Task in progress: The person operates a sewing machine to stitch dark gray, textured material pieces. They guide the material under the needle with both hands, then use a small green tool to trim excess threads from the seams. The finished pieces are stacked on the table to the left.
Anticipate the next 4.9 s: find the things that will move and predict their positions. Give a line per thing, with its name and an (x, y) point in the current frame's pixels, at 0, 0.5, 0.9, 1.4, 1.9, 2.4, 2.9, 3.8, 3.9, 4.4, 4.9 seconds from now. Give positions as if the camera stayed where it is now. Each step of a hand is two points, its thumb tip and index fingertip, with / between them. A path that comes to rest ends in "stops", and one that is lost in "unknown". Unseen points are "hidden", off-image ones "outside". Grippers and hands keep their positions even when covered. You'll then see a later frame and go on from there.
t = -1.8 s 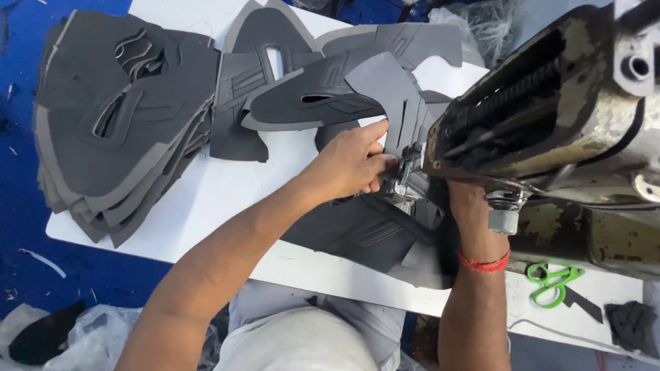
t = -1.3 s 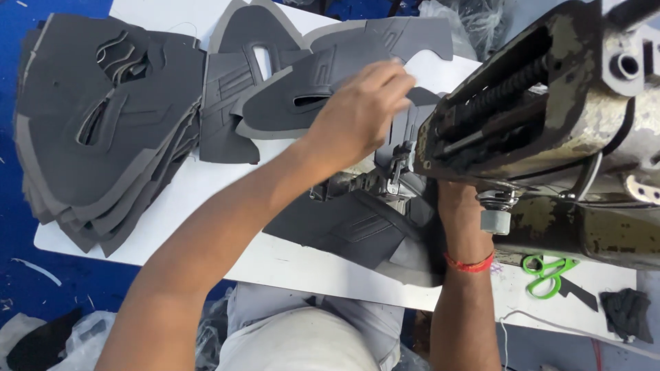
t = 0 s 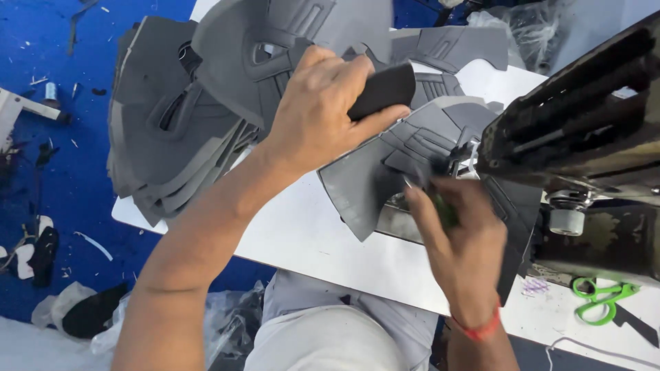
dark gray shoe upper: (438, 160) (438, 160) (438, 155) (434, 156) (416, 158) (418, 153) (427, 170) (417, 208) (419, 213) (410, 193) (423, 174)
small green thread snips: (438, 206) (406, 224) (469, 222) (473, 229) (452, 250) (452, 248) (453, 242) (503, 190) (503, 192) (501, 191) (475, 209)
right hand: (413, 195)/(439, 191) (383, 213)/(399, 209) (446, 211)/(432, 212) (457, 204)/(449, 213) (437, 234)/(455, 207) (431, 228)/(446, 203) (435, 225)/(451, 202) (464, 198)/(480, 175) (464, 197)/(477, 174) (458, 196)/(477, 169) (445, 196)/(478, 214)

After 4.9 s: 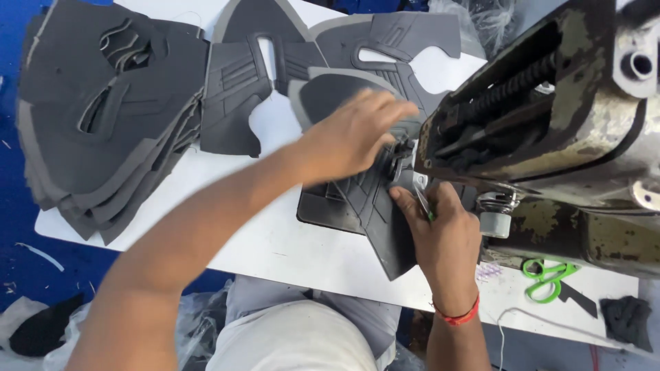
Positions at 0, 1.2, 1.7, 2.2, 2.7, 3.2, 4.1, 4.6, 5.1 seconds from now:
dark gray shoe upper: (373, 170) (380, 126) (379, 100) (376, 123) stops
small green thread snips: (425, 205) (469, 196) (396, 270) (396, 269) (396, 271) (397, 268) (444, 249) (429, 289) (439, 287)
small black fabric strip: hidden hidden hidden hidden hidden hidden hidden (385, 259) (389, 273)
left hand: (380, 149)/(407, 126) (381, 159)/(385, 121) (381, 146)/(381, 102) (314, 261)/(312, 255) (320, 260)/(310, 260) (323, 259)/(315, 259) (333, 262)/(326, 256) (386, 265)/(385, 260) (174, 85)/(172, 71)
right hand: (394, 193)/(429, 210) (453, 193)/(443, 169) (391, 259)/(386, 248) (391, 262)/(388, 255) (386, 262)/(386, 257) (384, 259)/(387, 258) (425, 245)/(435, 241) (394, 281)/(407, 266) (410, 283)/(409, 284)

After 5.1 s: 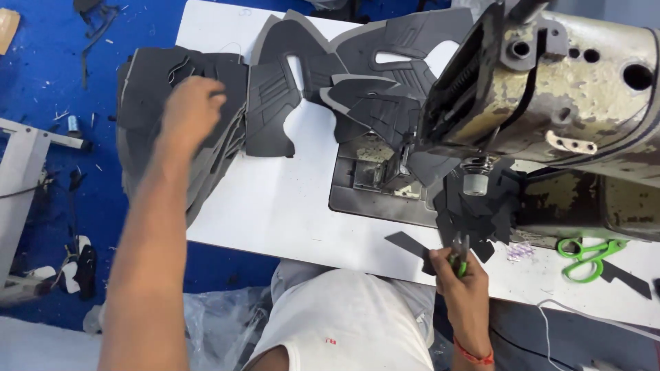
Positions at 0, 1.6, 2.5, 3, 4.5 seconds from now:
dark gray shoe upper: (160, 118) (112, 88) (359, 217) (379, 211) (383, 212)
small green thread snips: (461, 258) (470, 269) (482, 287) (448, 264) (443, 230)
small black fabric strip: (412, 248) (448, 249) (459, 257) (419, 232) hidden
left hand: (225, 101)/(224, 90) (37, 78)/(28, 84) (350, 206)/(343, 204) (372, 227)/(364, 227) (374, 235)/(376, 230)
right hand: (432, 255)/(432, 258) (446, 257)/(448, 259) (452, 266)/(457, 262) (419, 250)/(432, 238) (415, 223)/(432, 215)

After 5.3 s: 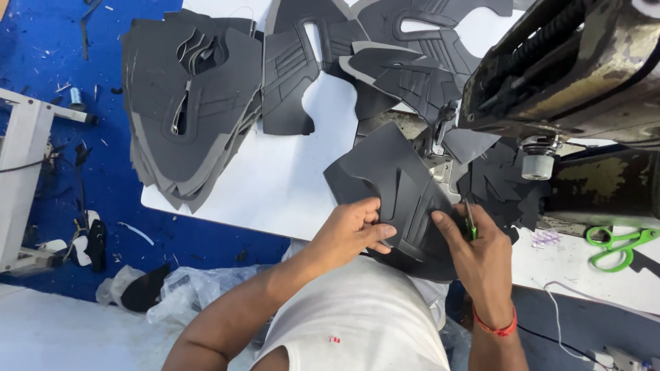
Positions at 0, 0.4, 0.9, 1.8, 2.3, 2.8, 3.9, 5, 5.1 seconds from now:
dark gray shoe upper: (412, 82) (412, 82) (412, 82) (412, 82) (412, 82) (412, 82) (412, 82) (412, 82) (332, 111)
dark gray shoe upper: (400, 201) (393, 189) (390, 172) (402, 147) (408, 122) (406, 124) (411, 160) (386, 131) (386, 131)
small green thread snips: (470, 224) (457, 208) (457, 192) (477, 182) (485, 155) hidden hidden (521, 261) (502, 254)
left hand: (392, 228)/(392, 223) (397, 227)/(400, 222) (397, 216)/(378, 219) (404, 180)/(395, 179) (408, 156)/(393, 157) (411, 130)/(393, 131) (375, 135)/(367, 99) (327, 148)/(318, 168) (311, 118)/(320, 148)
right hand: (437, 214)/(456, 213) (420, 205)/(461, 209) (415, 190)/(462, 206) (453, 180)/(458, 164) (455, 150)/(458, 137) (466, 120)/(480, 104) (517, 134)/(528, 128) (505, 242)/(493, 240) (508, 243)/(481, 238)

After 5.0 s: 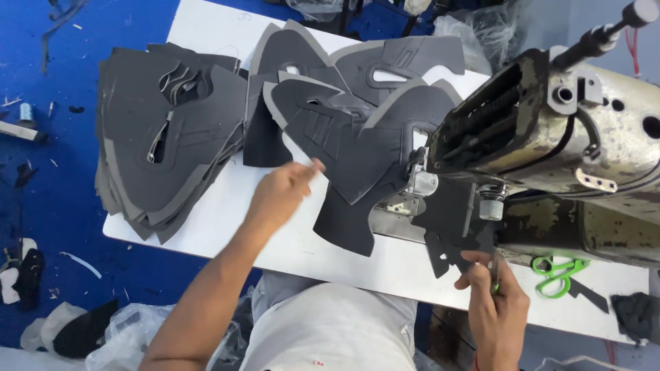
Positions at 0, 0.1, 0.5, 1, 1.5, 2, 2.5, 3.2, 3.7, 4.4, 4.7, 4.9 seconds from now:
dark gray shoe upper: (330, 134) (330, 138) (272, 118) (279, 128) (318, 39) hidden hidden hidden hidden hidden hidden hidden
dark gray shoe upper: (404, 165) (404, 165) (404, 165) (404, 165) (404, 165) (404, 146) (394, 162) (392, 170) (383, 199) (375, 174) (386, 171) (389, 167)
small green thread snips: (495, 276) (478, 270) (437, 257) (363, 185) (383, 251) (435, 206) (458, 220) (421, 232) (448, 189) (432, 201) (437, 228) (447, 237)
left hand: (322, 171)/(310, 190) (307, 143)/(312, 171) (300, 136)/(307, 146) (307, 158)/(317, 168) (351, 121)/(332, 127) (387, 164)/(382, 144) (382, 198)/(384, 189) (380, 145)/(352, 87) (397, 194)/(387, 169) (394, 165)/(402, 160) (375, 185)/(376, 134) (389, 207)/(384, 160)
right hand: (482, 259)/(469, 258) (484, 260)/(459, 256) (419, 247)/(436, 244) (341, 176)/(369, 181) (365, 242)/(375, 238) (412, 191)/(399, 197) (440, 204)/(447, 200) (422, 230)/(425, 216) (425, 193)/(433, 176) (404, 195)/(431, 207) (411, 220)/(437, 224) (418, 226)/(437, 221)

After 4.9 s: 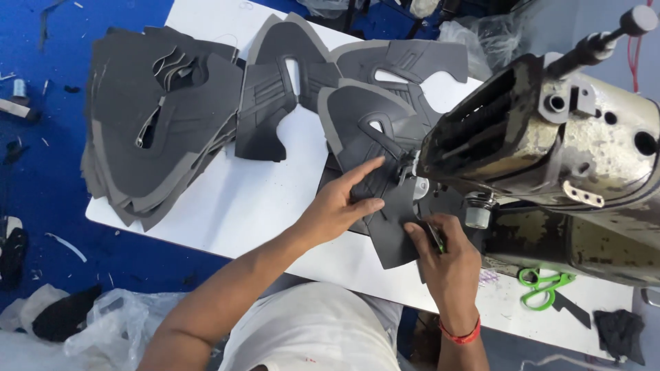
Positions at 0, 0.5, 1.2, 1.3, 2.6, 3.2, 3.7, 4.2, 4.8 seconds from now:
dark gray shoe upper: (384, 165) (381, 151) (368, 99) (358, 91) (342, 130) stops
dark gray shoe upper: (160, 115) (160, 115) (160, 115) (160, 115) (160, 115) (160, 115) (160, 115) (165, 137) (139, 116)
small green thread snips: (436, 238) (445, 214) (429, 248) (427, 251) (440, 215) (488, 245) (370, 268) (387, 266) (384, 271)
small black fabric strip: hidden hidden hidden hidden hidden (501, 232) (342, 257) (362, 251) (363, 261)
left hand: (380, 205)/(378, 158) (383, 178)/(387, 139) (391, 153)/(390, 114) (383, 157)/(376, 118) (320, 227)/(320, 225) (321, 233)/(316, 236) (320, 240)/(326, 229) (195, 131)/(178, 106) (168, 97)/(156, 67)
right hand: (409, 226)/(427, 222) (418, 201)/(425, 197) (442, 206)/(435, 210) (413, 237)/(411, 236) (435, 215)/(444, 212) (469, 231)/(468, 228) (351, 265)/(355, 254) (368, 262)/(366, 258) (363, 267)/(365, 269)

